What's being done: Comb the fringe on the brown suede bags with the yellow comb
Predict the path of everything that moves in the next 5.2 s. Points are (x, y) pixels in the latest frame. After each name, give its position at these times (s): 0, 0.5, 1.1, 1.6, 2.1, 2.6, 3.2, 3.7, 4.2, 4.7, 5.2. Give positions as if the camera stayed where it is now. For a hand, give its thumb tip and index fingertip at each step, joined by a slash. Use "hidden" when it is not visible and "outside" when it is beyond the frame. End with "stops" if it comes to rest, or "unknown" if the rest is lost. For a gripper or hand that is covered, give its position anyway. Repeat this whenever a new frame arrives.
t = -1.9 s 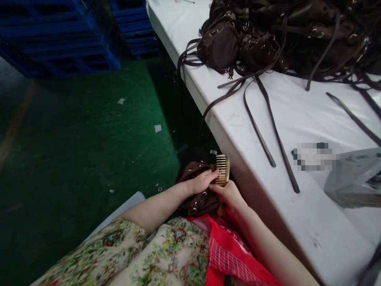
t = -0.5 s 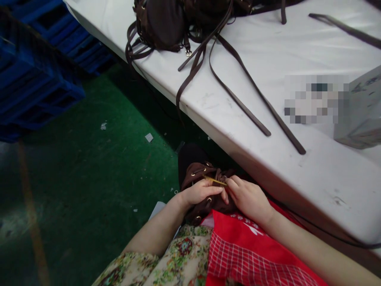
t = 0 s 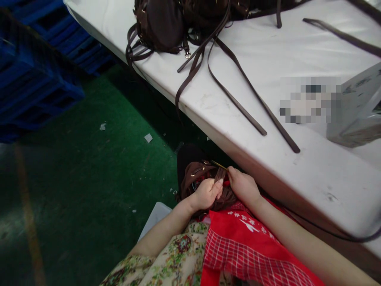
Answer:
yellow wide-tooth comb: (223, 168) (228, 169) (215, 179) (223, 168) (239, 167) (217, 171) (219, 165) (233, 162) (229, 169) (223, 176) (227, 170)
left hand: (223, 179)/(218, 198) (218, 179)/(213, 194) (213, 182)/(214, 188) (216, 178)/(211, 191) (209, 175)/(208, 187) (209, 178)/(211, 187) (211, 180)/(207, 190) (213, 185)/(212, 197) (218, 185)/(221, 192) (219, 187)/(220, 194) (219, 185)/(217, 197)
right hand: (230, 173)/(229, 175) (230, 173)/(232, 173) (224, 187)/(218, 182) (231, 175)/(227, 169) (237, 180)/(233, 174) (223, 178)/(223, 184) (229, 173)/(225, 167) (237, 167)/(236, 172) (234, 180)/(231, 181) (229, 184)/(229, 183) (234, 179)/(232, 179)

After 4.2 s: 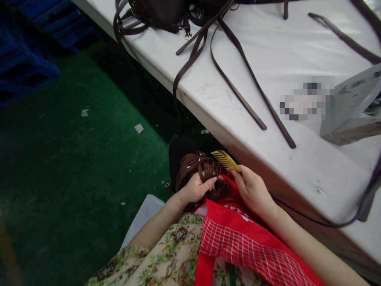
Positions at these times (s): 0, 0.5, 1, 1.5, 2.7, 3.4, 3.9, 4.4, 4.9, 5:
yellow wide-tooth comb: (228, 162) (221, 169) (225, 163) (226, 166) (216, 185) (187, 169) (202, 169) (248, 163) (224, 166) (219, 167)
brown suede fringed bag: (200, 180) (197, 180) (198, 180) (197, 179) (197, 183) (170, 218) (186, 234) (195, 209) (195, 200) (194, 202)
left hand: (217, 178)/(219, 184) (218, 180)/(218, 187) (218, 178)/(215, 189) (217, 174)/(213, 189) (194, 158)/(197, 161) (162, 193)/(176, 163) (210, 214)/(206, 209) (215, 195)/(223, 191) (223, 188)/(225, 189) (224, 189)/(225, 189)
right hand: (233, 173)/(230, 175) (227, 177)/(226, 176) (231, 172)/(229, 172) (231, 176)/(229, 176) (224, 188)/(214, 180) (189, 198)/(191, 193) (211, 189)/(210, 189) (237, 180)/(236, 177) (215, 175)/(215, 172) (211, 176)/(214, 173)

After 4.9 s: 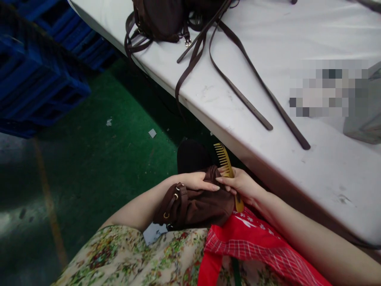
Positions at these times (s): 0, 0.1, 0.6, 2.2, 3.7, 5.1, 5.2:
yellow wide-tooth comb: (227, 170) (221, 170) (233, 162) hidden (221, 179) (225, 183) (223, 182)
brown suede fringed bag: (196, 204) (194, 205) (204, 211) (200, 210) hidden (202, 215) (202, 218)
left hand: (223, 193)/(227, 194) (224, 194)/(226, 194) (233, 199)/(237, 207) (231, 190)/(225, 200) unknown
right hand: (216, 179)/(218, 176) (212, 180)/(216, 177) (223, 174)/(229, 170) (239, 171)/(241, 175) (230, 188)/(227, 186) (238, 188)/(238, 190) (242, 184)/(244, 188)

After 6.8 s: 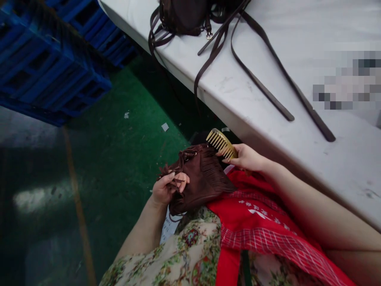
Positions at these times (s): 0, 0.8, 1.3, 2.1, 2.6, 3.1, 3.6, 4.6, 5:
yellow wide-tooth comb: (225, 148) (221, 178) (213, 196) (247, 182) (253, 169) (241, 185) (255, 172) (231, 167) (238, 158)
brown suede fringed bag: (199, 180) (191, 177) (191, 180) (211, 182) (214, 181) (212, 184) (214, 182) (208, 182) (209, 179)
left hand: (174, 173)/(173, 189) (169, 175)/(173, 178) (217, 148)/(202, 149) (240, 153)/(238, 158) (240, 149)/(239, 151) (226, 139)/(226, 143) (222, 141)/(219, 133) (240, 172)/(237, 182) (246, 168)/(238, 181)
right hand: (223, 162)/(220, 157) (230, 182)/(223, 183) (225, 185)/(215, 183) (260, 176)/(248, 168) (259, 176)/(247, 170) (253, 186)/(249, 187) (258, 189)/(253, 186) (242, 175)/(238, 175) (246, 164)/(247, 166)

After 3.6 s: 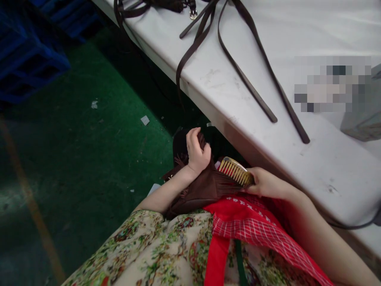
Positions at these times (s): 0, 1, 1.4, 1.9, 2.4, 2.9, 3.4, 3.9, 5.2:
yellow wide-tooth comb: (239, 174) (217, 169) (223, 157) (227, 154) (220, 157) (225, 154) (217, 165) hidden hidden
brown suede fringed bag: (199, 187) (193, 189) (194, 182) (193, 180) (192, 181) (192, 179) (190, 180) (192, 180) hidden
left hand: (208, 142)/(204, 133) (226, 177)/(223, 186) (231, 170)/(223, 183) (230, 173)/(223, 188) (233, 178)/(227, 183) (229, 171)/(222, 183) (225, 177)/(224, 187) (227, 174)/(221, 188) unknown
right hand: (242, 191)/(237, 187) (227, 177)/(224, 177) (230, 164)/(231, 165) (232, 163)/(232, 168) (226, 162)/(229, 167) (229, 159)/(230, 169) (228, 168)/(228, 175) (238, 158)/(239, 166) (241, 157)/(240, 166)

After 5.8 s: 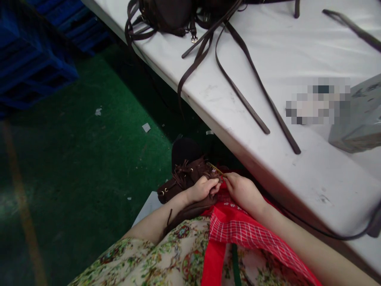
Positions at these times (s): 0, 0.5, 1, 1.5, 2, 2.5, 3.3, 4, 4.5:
yellow wide-tooth comb: (217, 170) (222, 161) (195, 163) (200, 160) (208, 156) (211, 149) (204, 171) (210, 162) (224, 160)
brown suede fringed bag: (189, 189) (185, 190) (179, 192) (182, 189) (186, 196) (186, 202) (190, 203) (191, 201) (191, 198)
left hand: (219, 179)/(216, 191) (228, 225)/(230, 223) (228, 223)/(227, 216) (226, 219)/(235, 215) (187, 131)/(198, 142) (205, 174)/(203, 177) (209, 180)/(212, 177) (218, 177)/(212, 187) (215, 185)/(213, 188)
right hand: (226, 179)/(224, 182) (220, 177)/(216, 161) (204, 169)/(197, 166) (201, 173)/(200, 162) (201, 168)/(200, 166) (211, 165)/(204, 163) (211, 176)/(213, 178) (217, 168)/(219, 170) (227, 163)/(228, 170)

